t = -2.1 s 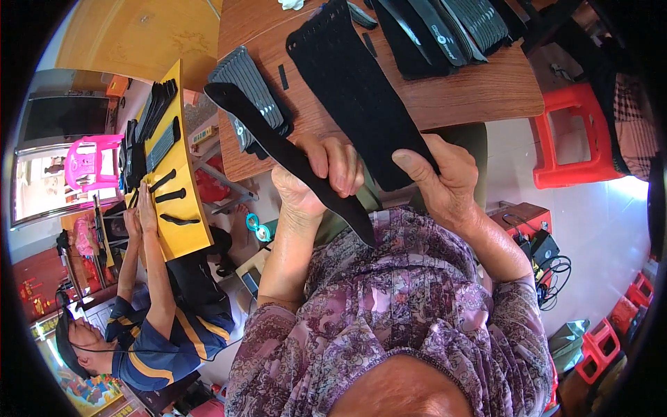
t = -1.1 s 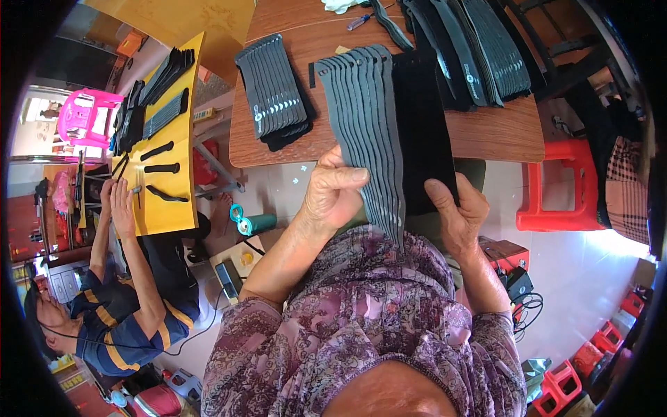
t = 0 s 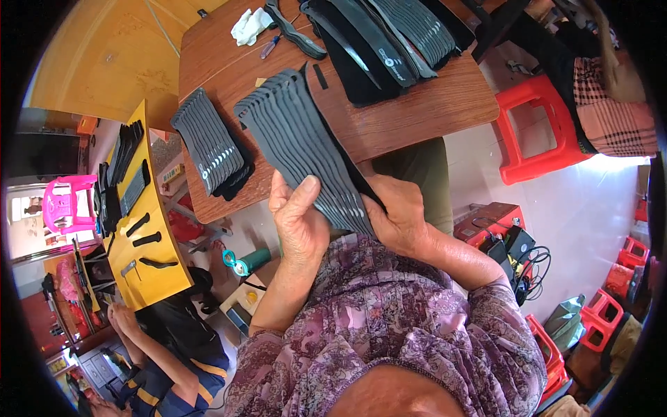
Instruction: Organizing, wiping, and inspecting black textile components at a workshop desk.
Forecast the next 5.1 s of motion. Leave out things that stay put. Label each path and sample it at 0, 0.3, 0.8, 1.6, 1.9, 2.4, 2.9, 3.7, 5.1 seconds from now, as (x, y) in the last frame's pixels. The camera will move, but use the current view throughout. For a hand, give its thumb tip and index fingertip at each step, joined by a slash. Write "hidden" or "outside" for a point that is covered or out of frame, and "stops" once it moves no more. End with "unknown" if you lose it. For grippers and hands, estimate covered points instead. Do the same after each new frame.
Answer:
sheet of grey-faced fabric straps: (304, 151) (276, 158) (294, 154) (252, 169) (270, 160) (305, 154) (318, 171) (337, 181) (340, 185)
sheet of black fabric straps: (352, 172) (310, 236) (322, 173) (247, 213) (290, 223) hidden hidden hidden hidden
left hand: (312, 178)/(300, 151) (273, 196)/(302, 151) (287, 169)/(297, 142) (272, 170)/(291, 148) (270, 170)/(291, 162) (312, 177)/(298, 152) (318, 186)/(315, 164) (342, 200)/(336, 174) (347, 200)/(343, 176)
right hand: (359, 197)/(359, 185) (345, 233)/(343, 210) (335, 205)/(345, 192) (328, 240)/(318, 215) (322, 233)/(322, 209) (352, 189)/(354, 193) (372, 142)/(369, 129) (359, 115)/(361, 110) (352, 127)/(350, 114)

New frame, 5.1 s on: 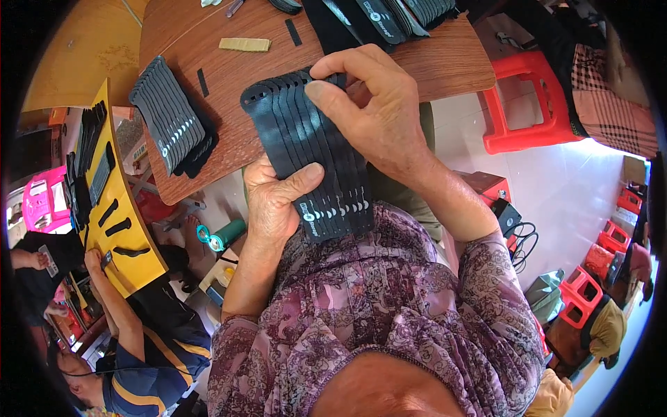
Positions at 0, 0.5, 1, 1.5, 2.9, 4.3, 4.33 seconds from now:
sheet of grey-faced fabric straps: (311, 154) (311, 151) (304, 148) (302, 144) (321, 89) (169, 115) (170, 110)
left hand: (319, 172)/(314, 143) (323, 170)/(317, 142) (313, 168)/(308, 136) (318, 170)/(307, 128) (269, 108)/(246, 82) (147, 80)/(151, 66) (147, 79)/(150, 65)
right hand: (325, 86)/(323, 71) (316, 87)/(325, 75) (313, 92)/(318, 52) (298, 109)/(312, 50) (400, 94)/(396, 70) (192, 131)/(225, 133) (193, 129)/(227, 123)

